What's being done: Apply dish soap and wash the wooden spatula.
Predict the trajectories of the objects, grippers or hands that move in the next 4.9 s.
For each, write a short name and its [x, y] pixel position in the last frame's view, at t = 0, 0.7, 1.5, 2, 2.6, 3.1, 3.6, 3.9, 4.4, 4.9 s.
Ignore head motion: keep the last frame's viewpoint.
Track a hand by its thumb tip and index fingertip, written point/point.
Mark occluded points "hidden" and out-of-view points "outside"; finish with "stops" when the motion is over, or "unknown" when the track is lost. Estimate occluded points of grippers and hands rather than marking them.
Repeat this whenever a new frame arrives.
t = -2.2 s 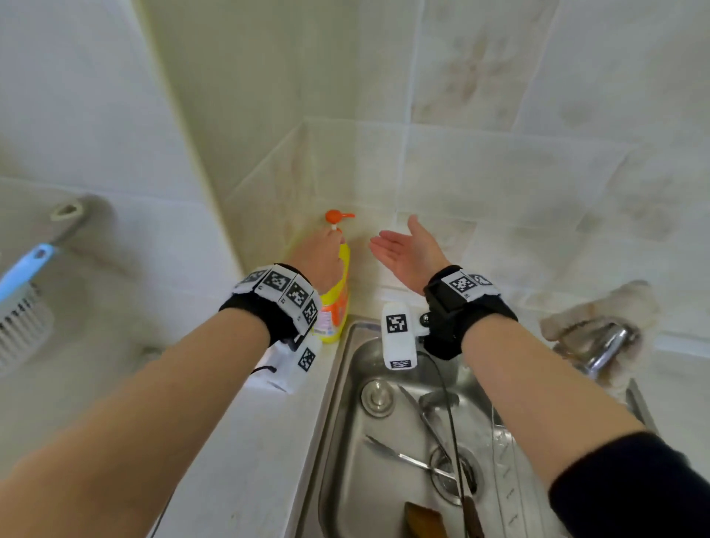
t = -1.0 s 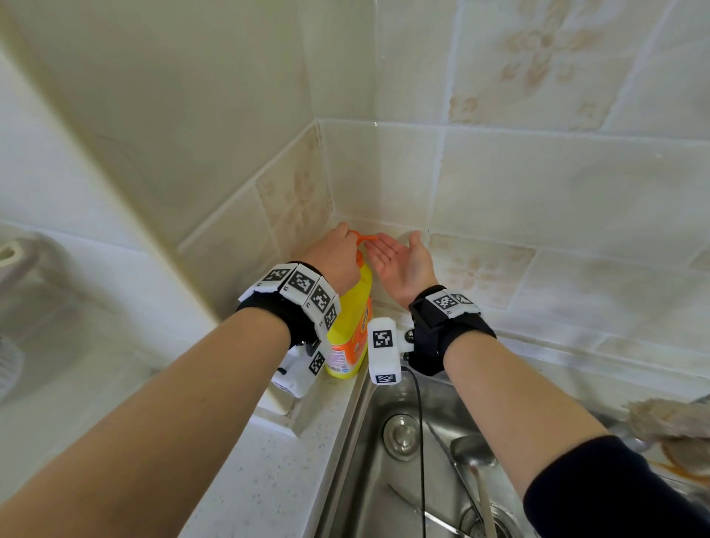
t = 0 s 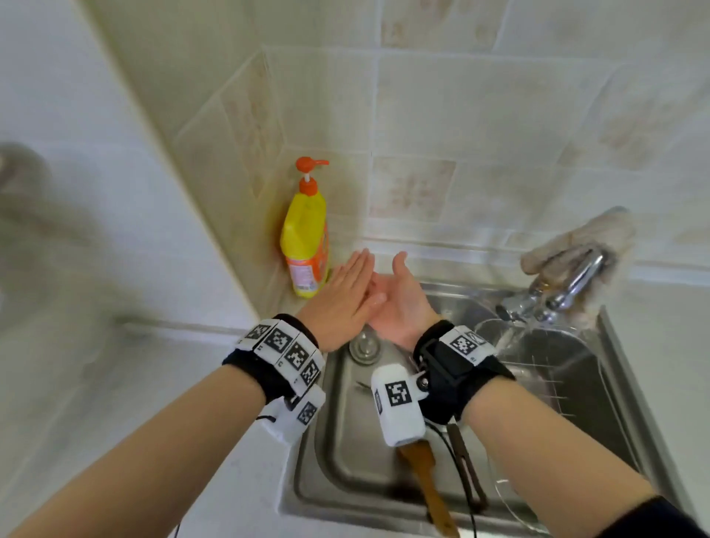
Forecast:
wooden spatula: [427, 484] [427, 484] [427, 484] [427, 484] [230, 335] [205, 274] [211, 277] [234, 293] [253, 271] [250, 278]
left hand: [379, 293]/[371, 253] [398, 316]/[406, 287] [315, 297]/[315, 253] [217, 317]/[215, 327] [245, 322]/[224, 320] [234, 282]/[226, 289] [230, 290]/[219, 275] [234, 309]/[237, 285] [239, 277]/[267, 235] [254, 281]/[270, 247]
right hand: [398, 250]/[337, 269] [428, 281]/[376, 289] [339, 245]/[275, 278] [304, 275]/[307, 288] [317, 216]/[328, 222] [344, 213]/[348, 222] [298, 250]/[310, 242] [293, 260]/[302, 230] [322, 294]/[306, 232] [307, 306]/[304, 234]

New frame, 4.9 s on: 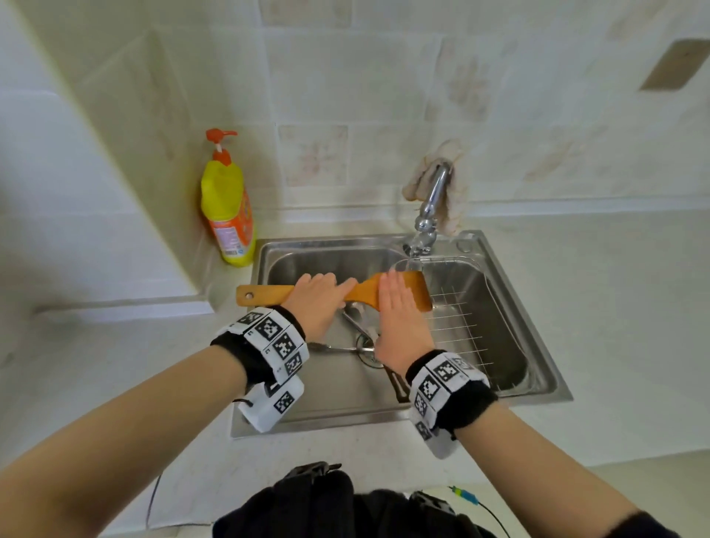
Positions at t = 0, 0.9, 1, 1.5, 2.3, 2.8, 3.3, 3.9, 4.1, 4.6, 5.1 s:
wooden spatula: [338, 292] [361, 270] [359, 269] [364, 267] [362, 276] [369, 281] [370, 270] [361, 281] [368, 273] [368, 281] [354, 287]
left hand: [340, 295]/[355, 271] [366, 274]/[374, 254] [363, 273]/[373, 255] [366, 271]/[378, 253] [367, 280]/[375, 265] [372, 285]/[383, 277] [374, 269]/[375, 262] [368, 279]/[367, 275] [375, 272]/[374, 267] [374, 281]/[372, 276] [335, 293]/[347, 284]
right hand: [376, 325]/[387, 263] [384, 289]/[381, 233] [408, 281]/[420, 226] [408, 282]/[413, 227] [390, 301]/[389, 246] [411, 305]/[423, 251] [402, 287]/[407, 241] [392, 303]/[390, 251] [432, 292]/[440, 238] [415, 292]/[407, 243] [424, 308]/[420, 256]

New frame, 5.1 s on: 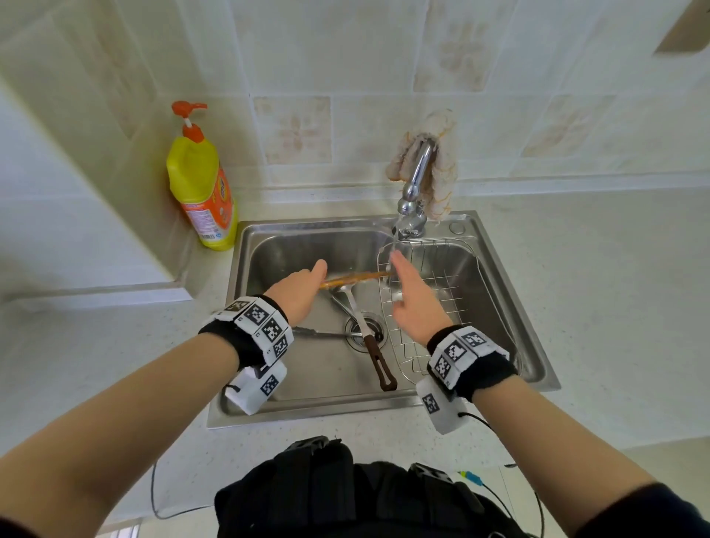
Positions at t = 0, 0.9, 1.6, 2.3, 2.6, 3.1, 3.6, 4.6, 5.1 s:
wooden spatula: [325, 285] [336, 279] [359, 281] [385, 290] [399, 300] [409, 298] [380, 290] [368, 276] [377, 282]
left hand: [308, 291]/[319, 282] [345, 279]/[345, 262] [370, 284]/[371, 268] [403, 290]/[403, 277] [421, 301]/[422, 290] [423, 295]/[422, 287] [414, 296]/[418, 272] [408, 296]/[409, 264] [386, 286]/[383, 287]
right hand: [398, 301]/[391, 249] [401, 298]/[406, 242] [390, 312]/[398, 253] [412, 314]/[405, 263] [417, 321]/[439, 270] [452, 323]/[494, 287] [458, 302]/[452, 303] [442, 287]/[437, 287] [461, 285]/[454, 282]

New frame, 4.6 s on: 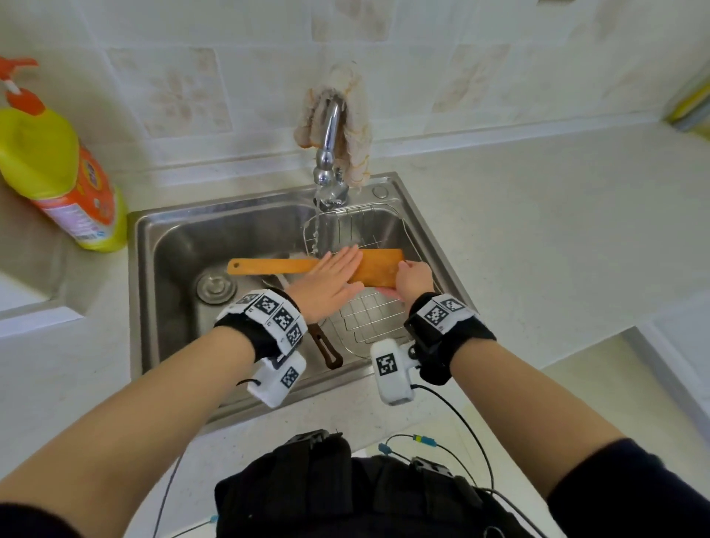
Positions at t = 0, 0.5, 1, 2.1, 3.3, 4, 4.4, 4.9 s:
wooden spatula: [319, 267] [330, 272] [317, 273] [320, 278] [296, 276] [279, 280] [261, 286] [250, 277]
left hand: [362, 283]/[360, 249] [339, 276]/[337, 276] [340, 271]/[332, 270] [338, 278]/[335, 273] [318, 273]/[315, 265] [291, 284]/[295, 268] [270, 283]/[277, 278] [260, 274]/[262, 270]
right hand: [396, 268]/[392, 268] [415, 264]/[408, 261] [398, 254]/[403, 235] [349, 266]/[346, 240] [351, 253]/[365, 229] [334, 268]/[345, 243] [363, 241]/[347, 262] [257, 290]/[263, 240]

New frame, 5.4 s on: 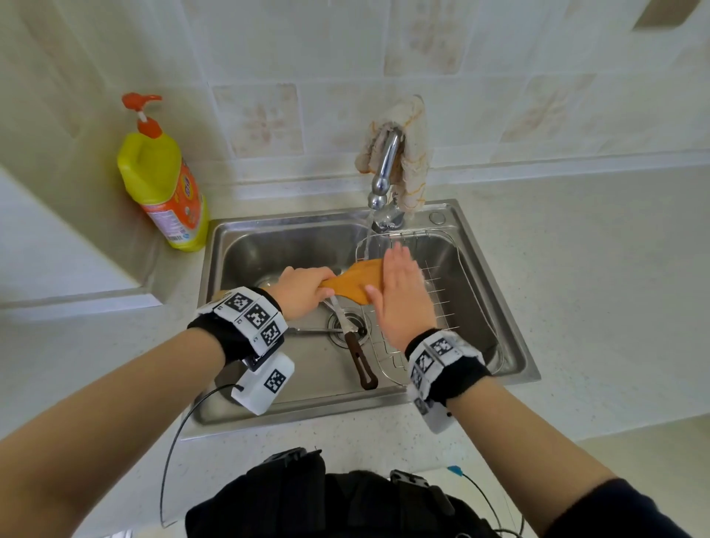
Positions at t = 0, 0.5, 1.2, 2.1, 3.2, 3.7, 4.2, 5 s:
wooden spatula: [321, 287] [331, 286] [327, 296] [406, 305] [397, 280] [376, 276] [410, 276] [386, 269]
left hand: [334, 285]/[335, 282] [342, 285]/[340, 285] [326, 296]/[328, 293] [380, 280]/[374, 274] [369, 270]/[365, 263] [351, 264]/[345, 260] [409, 257]/[412, 267] [375, 254]/[370, 252]
right hand: [367, 282]/[390, 246] [341, 294]/[352, 255] [383, 284]/[396, 257] [417, 329]/[420, 330] [414, 314]/[420, 265] [420, 314]/[419, 270] [411, 279]/[405, 273] [415, 304]/[406, 270]

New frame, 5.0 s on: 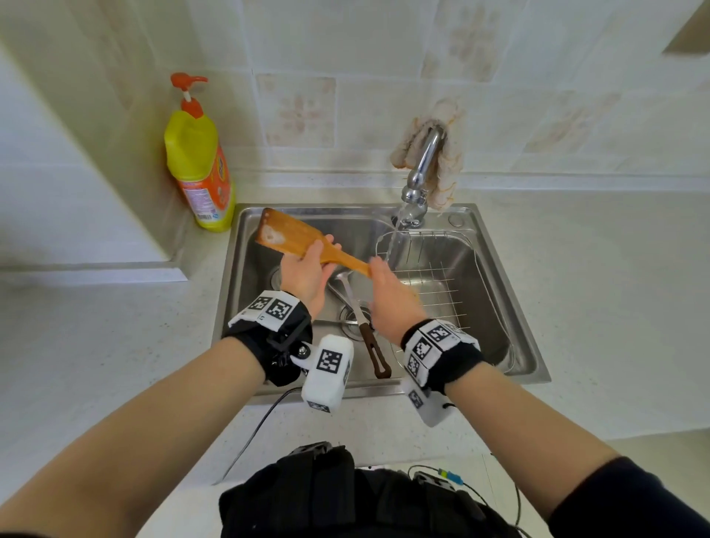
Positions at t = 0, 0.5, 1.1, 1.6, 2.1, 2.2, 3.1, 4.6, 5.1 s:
wooden spatula: [342, 258] [351, 265] [343, 262] [308, 274] [334, 291] [337, 291] [342, 286] [345, 279] [363, 277]
left hand: [321, 243]/[321, 237] [328, 250]/[329, 244] [348, 254]/[351, 254] [314, 283]/[313, 268] [344, 296]/[351, 291] [348, 297]/[353, 284] [356, 289]/[357, 290] [355, 281]/[362, 270] [377, 281]/[381, 278]
right hand: [376, 302]/[371, 259] [361, 295]/[368, 255] [361, 292]/[362, 288] [396, 264]/[400, 254] [382, 304]/[376, 253] [397, 303]/[404, 248] [375, 304]/[381, 251] [379, 306]/[368, 256] [409, 289]/[419, 233]

